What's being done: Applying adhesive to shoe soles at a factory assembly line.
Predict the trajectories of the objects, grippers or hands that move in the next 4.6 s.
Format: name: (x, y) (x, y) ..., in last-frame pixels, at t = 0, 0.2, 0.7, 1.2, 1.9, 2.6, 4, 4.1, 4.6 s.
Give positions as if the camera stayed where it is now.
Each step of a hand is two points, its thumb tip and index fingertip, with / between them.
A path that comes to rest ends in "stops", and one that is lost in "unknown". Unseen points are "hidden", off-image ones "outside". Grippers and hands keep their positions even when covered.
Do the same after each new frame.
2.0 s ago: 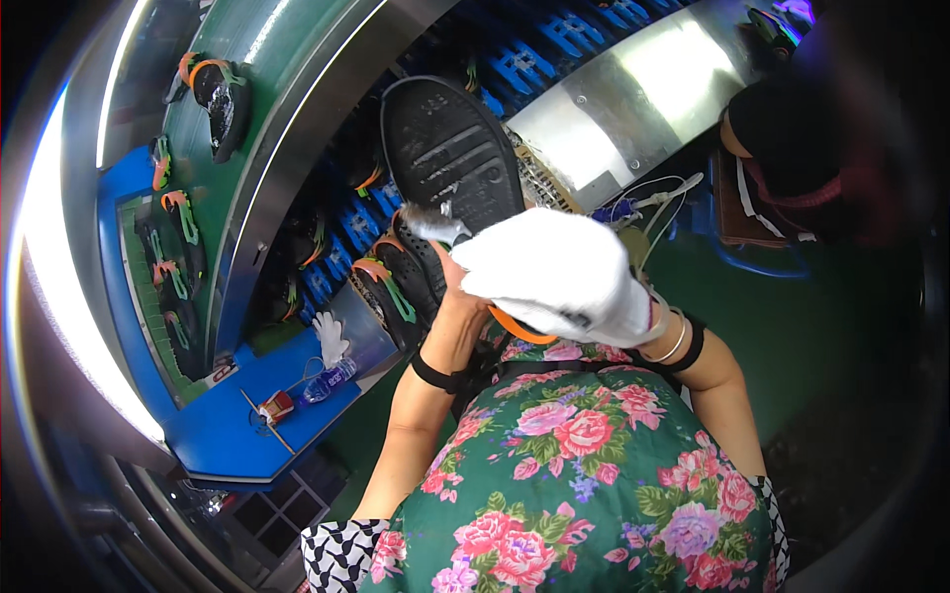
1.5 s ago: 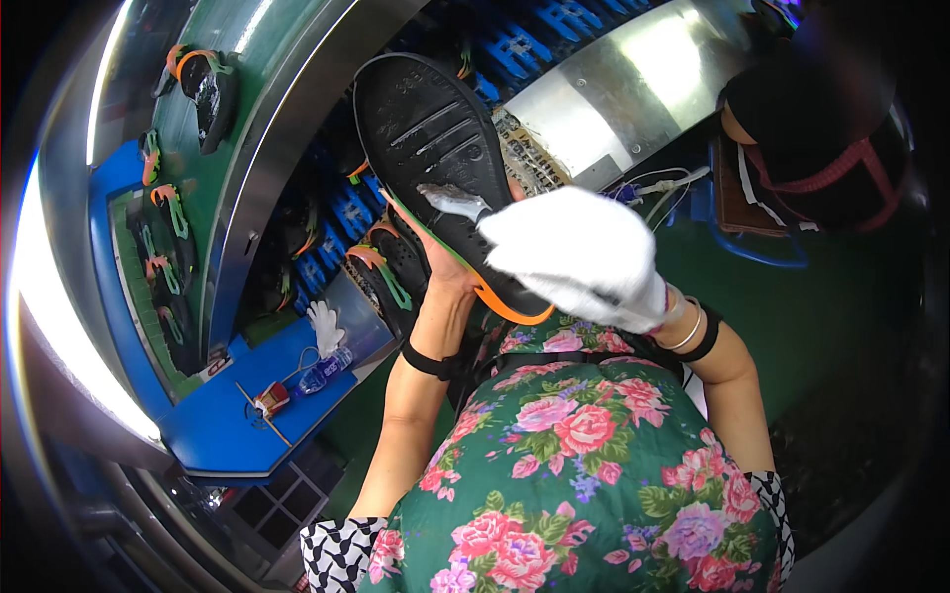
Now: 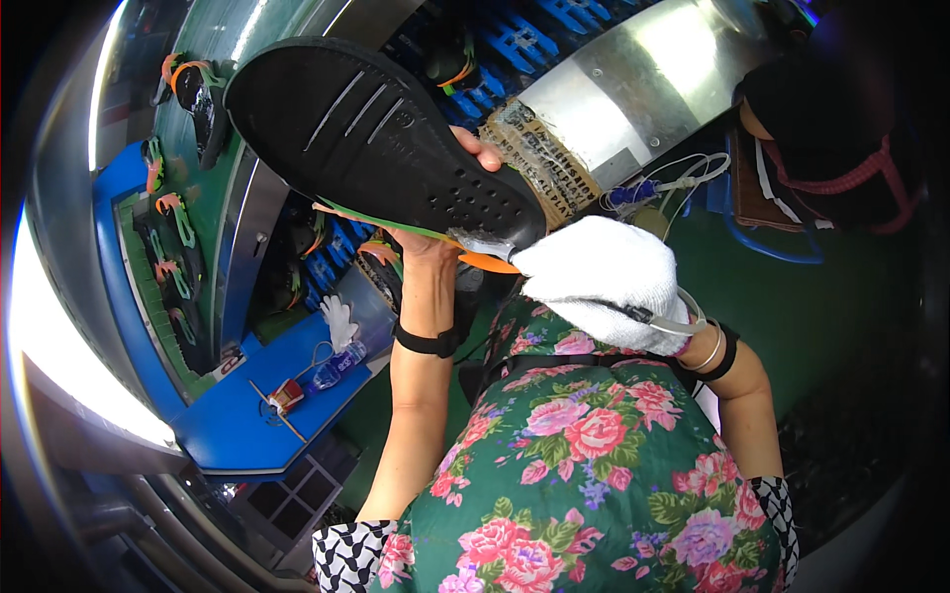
black shoe sole with orange and green trim: (389, 151) (380, 147) (380, 140) (382, 134) (397, 129) (396, 131) (540, 115) (555, 124) (551, 130)
glue brush with feed tube: (558, 279) (569, 250) (565, 276) (574, 274) (561, 287) (549, 300) (587, 280) (579, 295) (597, 253)
left hand: (367, 198)/(452, 134) (333, 191)/(452, 131) (358, 179)/(461, 136) (381, 165)/(473, 134) (389, 159)/(472, 122) (367, 182)/(472, 128) (405, 98)/(545, 88) (440, 89)/(552, 102) (483, 71)/(571, 114)
right hand: (550, 294)/(541, 282) (562, 271)/(560, 251) (564, 286)/(552, 270) (565, 291)/(554, 282) (562, 309)/(540, 303) (557, 321)/(536, 314) (571, 293)/(549, 288) (583, 306)/(561, 301) (591, 276)/(579, 270)

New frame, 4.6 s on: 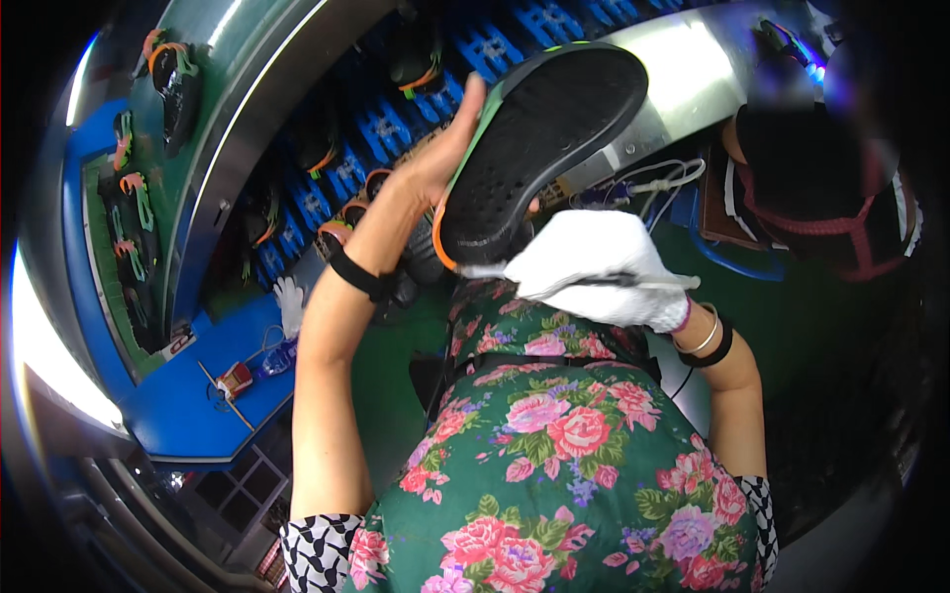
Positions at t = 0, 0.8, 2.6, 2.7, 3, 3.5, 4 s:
black shoe sole with orange and green trim: (527, 145) (495, 178) (458, 130) (453, 128) (425, 128) (408, 118) (420, 120)
glue brush with feed tube: (557, 276) (585, 264) (535, 266) (536, 250) (517, 271) (511, 276) (545, 272)
left hand: (470, 78)/(549, 132) (418, 171)/(492, 161) (394, 151)/(510, 106) (394, 149)/(512, 105) (370, 143)/(489, 88) (354, 133)/(482, 81) (337, 138)/(496, 78)
right hand: (548, 297)/(538, 291) (562, 264)/(558, 249) (522, 269)/(503, 250) (531, 265)/(514, 242) (508, 286)/(492, 265) (503, 297)/(486, 283) (532, 288)/(521, 276)

